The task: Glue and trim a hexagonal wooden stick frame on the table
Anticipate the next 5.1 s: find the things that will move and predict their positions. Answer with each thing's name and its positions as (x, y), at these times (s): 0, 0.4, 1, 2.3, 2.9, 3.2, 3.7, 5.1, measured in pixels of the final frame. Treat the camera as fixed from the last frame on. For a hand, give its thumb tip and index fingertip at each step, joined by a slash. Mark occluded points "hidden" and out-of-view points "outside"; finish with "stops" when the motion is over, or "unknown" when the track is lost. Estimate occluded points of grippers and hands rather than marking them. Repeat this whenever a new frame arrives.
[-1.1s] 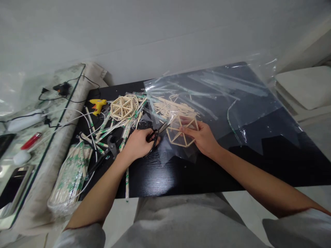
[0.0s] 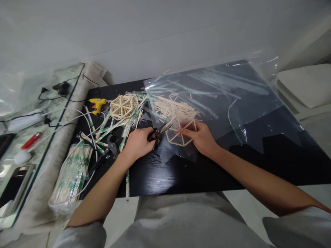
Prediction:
hexagonal wooden stick frame with clear film: (181, 131) (181, 131) (182, 131) (179, 133) (177, 135) stops
right hand: (178, 129)/(180, 125) (178, 128)/(180, 125) (178, 128)/(180, 126) (175, 133)/(177, 130) (173, 135)/(176, 132) (173, 135)/(176, 131) (172, 138)/(174, 135) (172, 137)/(173, 134)

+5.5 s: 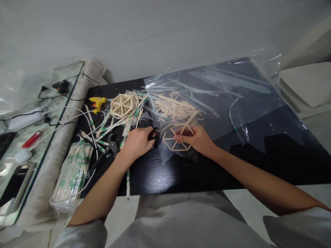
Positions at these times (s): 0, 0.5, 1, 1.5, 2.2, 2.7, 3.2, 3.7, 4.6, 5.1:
hexagonal wooden stick frame with clear film: (178, 137) (183, 133) (183, 132) (182, 132) (180, 135) (180, 136) (179, 136) (178, 138) stops
right hand: (173, 137)/(174, 134) (177, 135)/(178, 126) (177, 130)/(182, 129) (176, 132)/(183, 130) (174, 135)/(179, 133) (174, 135)/(180, 133) (173, 136)/(179, 134) (172, 138)/(177, 136) stops

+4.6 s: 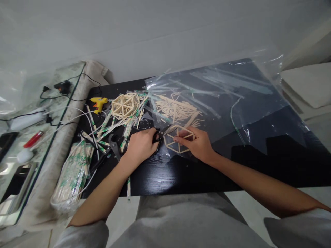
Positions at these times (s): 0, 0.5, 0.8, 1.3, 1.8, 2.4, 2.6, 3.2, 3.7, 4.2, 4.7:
hexagonal wooden stick frame with clear film: (179, 139) (179, 139) (179, 139) (179, 139) (180, 138) (180, 138) (179, 140) (180, 140) (186, 133) stops
right hand: (173, 139)/(179, 137) (173, 140)/(178, 137) (173, 140)/(178, 137) (174, 139)/(179, 137) (174, 139)/(180, 136) (174, 138)/(180, 137) (173, 141)/(178, 139) (175, 141)/(179, 135) (180, 133)/(183, 125) stops

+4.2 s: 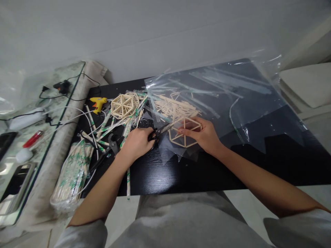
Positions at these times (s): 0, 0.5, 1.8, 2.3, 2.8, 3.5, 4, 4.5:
hexagonal wooden stick frame with clear film: (185, 132) (185, 133) (185, 133) (183, 135) (181, 137) stops
right hand: (179, 130)/(182, 123) (179, 132)/(180, 124) (179, 132)/(181, 125) (177, 134)/(179, 129) (176, 136)/(179, 132) (175, 136)/(179, 132) (173, 139)/(178, 135) (173, 139)/(178, 135)

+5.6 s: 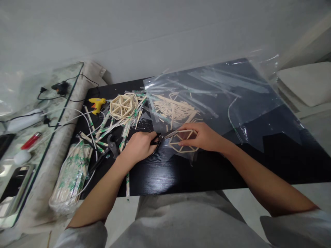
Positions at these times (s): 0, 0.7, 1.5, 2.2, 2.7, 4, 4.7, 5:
black-handled scissors: (162, 137) (160, 131) (159, 131) (159, 132) stops
hexagonal wooden stick frame with clear film: (184, 141) (181, 132) (183, 132) (183, 133) (181, 134) (179, 137) stops
right hand: (178, 145)/(176, 135) (177, 133)/(179, 129) (179, 132)/(179, 126) (178, 134)/(179, 129) (178, 135)/(178, 131) (175, 137)/(177, 135) stops

